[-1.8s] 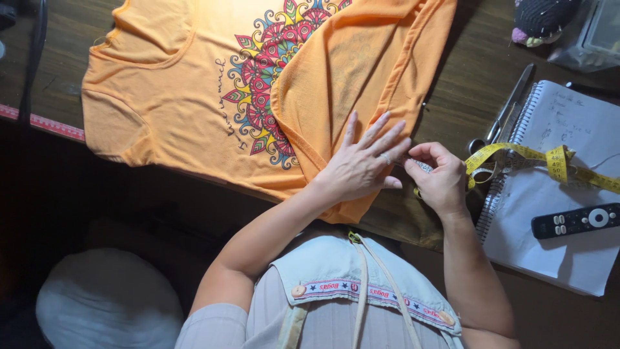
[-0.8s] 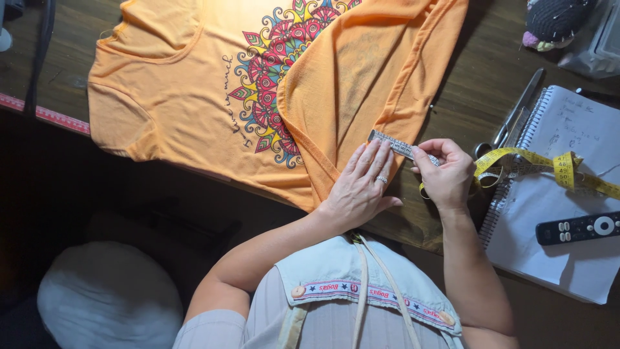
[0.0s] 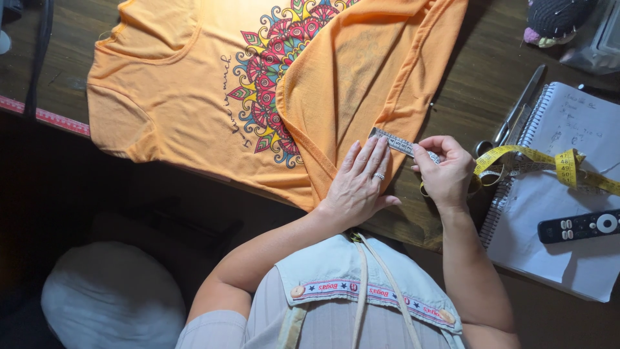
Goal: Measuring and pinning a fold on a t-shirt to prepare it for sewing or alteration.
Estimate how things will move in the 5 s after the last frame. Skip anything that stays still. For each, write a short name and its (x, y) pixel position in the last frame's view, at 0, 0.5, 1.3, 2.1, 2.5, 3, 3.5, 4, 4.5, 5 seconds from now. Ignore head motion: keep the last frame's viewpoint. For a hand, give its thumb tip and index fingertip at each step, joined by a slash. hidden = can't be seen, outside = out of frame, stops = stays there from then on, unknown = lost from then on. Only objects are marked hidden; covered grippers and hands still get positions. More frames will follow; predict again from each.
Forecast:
orange t-shirt with mandala print: (276, 85) (275, 85) (273, 83) (263, 68) (259, 65) (267, 79) stops
yellow measuring tape: (535, 157) (533, 157) (510, 161) (543, 163) stops
sewing pin: hidden hidden hidden hidden outside outside (415, 148) (413, 149) (408, 154) (403, 149)
left hand: (403, 205)/(391, 148) (403, 205)/(399, 152) (401, 208)/(399, 158) (403, 210)/(403, 160) (406, 208)/(405, 158) (402, 206)/(403, 158) (407, 208)/(407, 151) (404, 213)/(407, 152) (403, 213)/(404, 153) (404, 215)/(397, 158)
right hand: (417, 145)/(421, 143) (416, 147)/(420, 144) (510, 145)/(507, 146) (461, 60)/(463, 64) outside outside (425, 146)/(427, 145) (421, 151)/(423, 148) (413, 153)/(418, 153) (406, 147)/(412, 146)

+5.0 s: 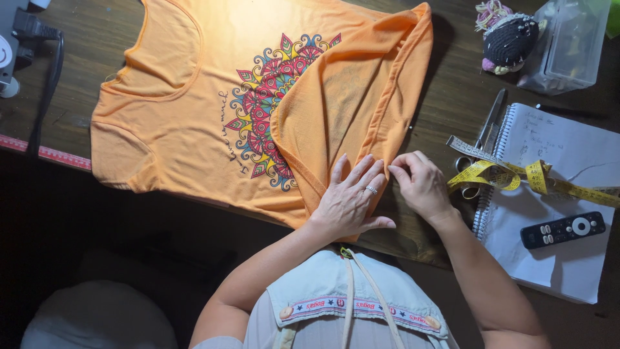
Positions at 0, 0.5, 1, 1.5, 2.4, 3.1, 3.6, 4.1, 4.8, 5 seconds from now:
orange t-shirt with mandala print: (262, 109) (262, 109) (267, 109) (266, 115) (264, 117) (267, 116) (266, 116) (269, 111) (267, 116) (270, 118)
yellow measuring tape: (512, 174) (524, 174) (510, 173) (492, 171) (486, 172) (492, 173) (491, 169) (494, 167) (495, 169) (499, 173)
left hand: (396, 230)/(385, 177) (401, 230)/(387, 177) (364, 226)/(353, 189) (345, 240)/(336, 206) (340, 242)/(335, 239) (331, 229)/(339, 229) (334, 226)/(348, 211) (320, 198)/(322, 197) (362, 207)/(355, 191) (362, 194)/(358, 186)
right hand: (392, 167)/(398, 166) (459, 148)/(468, 146) unknown

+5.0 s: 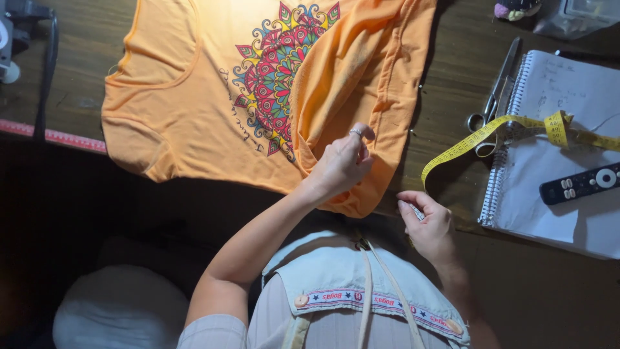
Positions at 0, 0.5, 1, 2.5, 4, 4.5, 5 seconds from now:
left hand: (372, 158)/(367, 151) (369, 184)/(366, 154) (352, 195)/(344, 190) (353, 207)/(351, 163) (370, 189)/(368, 186) (373, 190)/(373, 186) (365, 188)/(372, 185)
right hand: (402, 203)/(398, 198) (399, 181)/(397, 180) (372, 168)/(372, 164) (388, 176)/(394, 169) (473, 137)/(487, 142) (399, 148)/(394, 141) (364, 142)/(370, 134)

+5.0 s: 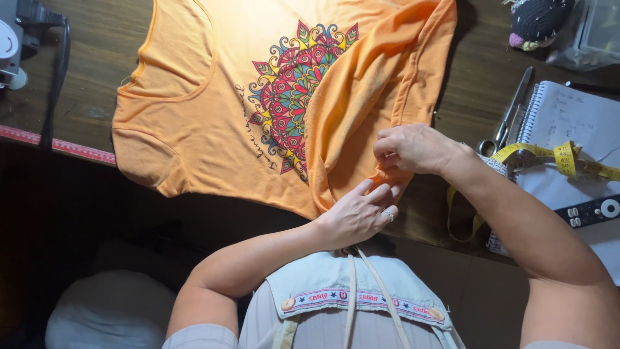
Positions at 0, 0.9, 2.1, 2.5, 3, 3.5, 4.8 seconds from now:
left hand: (383, 215)/(389, 212) (381, 229)/(405, 194) (378, 227)/(398, 196) (379, 230)/(403, 190) stops
right hand: (379, 166)/(386, 158) (472, 116)/(475, 115) (435, 175)/(434, 177) (428, 177)/(430, 182) (419, 183)/(424, 185) (422, 184)/(427, 187) (416, 184)/(418, 186)

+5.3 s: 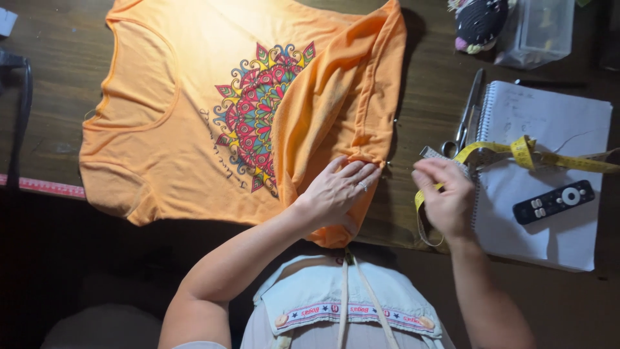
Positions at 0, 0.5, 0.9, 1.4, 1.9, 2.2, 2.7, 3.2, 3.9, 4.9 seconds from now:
orange t-shirt with mandala print: (247, 121) (245, 112) (252, 118) (256, 121) (254, 126) stops
yellow measuring tape: (489, 147) (489, 147) (489, 147) (489, 147) (489, 147) (485, 154) (478, 158) (473, 161) (470, 160) (475, 158)
sewing pin: hidden hidden (481, 1) (494, 33) (403, 186) (405, 192) (405, 192) hidden hidden hidden
left hand: (353, 236)/(380, 172) (373, 188)/(381, 122) (382, 217)/(374, 178) (370, 215)/(347, 183) (358, 209)/(347, 207) (379, 231)/(370, 207) (372, 227)/(354, 214) (365, 221)/(354, 206) (373, 230)/(352, 189) (373, 215)/(356, 185)
right hand: (416, 170)/(416, 165) (487, 21)/(496, 4) (479, 1)/outside (499, 27)/(502, 35) (404, 183)/(407, 182) (435, 170)/(447, 158) (448, 171)/(459, 166) (371, 193)/(374, 195) (367, 190)/(367, 193) (383, 192)/(382, 191)

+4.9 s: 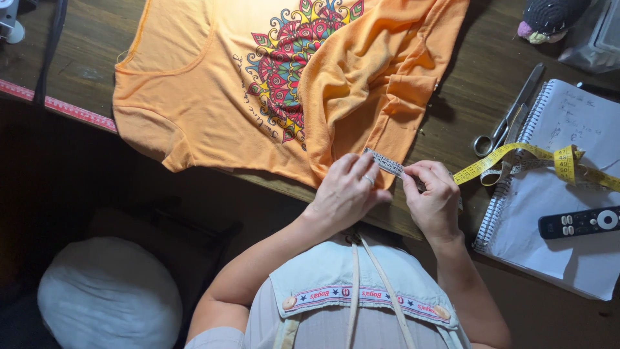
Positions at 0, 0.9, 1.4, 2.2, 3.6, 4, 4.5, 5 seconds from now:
left hand: (389, 195)/(378, 160) (362, 173)/(362, 159) (362, 172)/(367, 163) (359, 168)/(369, 157) (383, 175)/(390, 151) (380, 175)/(384, 147) (364, 162)/(364, 155) (399, 220)/(387, 155)
right hand: (405, 174)/(404, 172) (401, 175)/(406, 174) (400, 177)/(395, 174) (389, 184)/(399, 175) (405, 180)/(401, 170) (404, 180)/(397, 170) (403, 186)/(393, 173) (402, 187)/(394, 173)

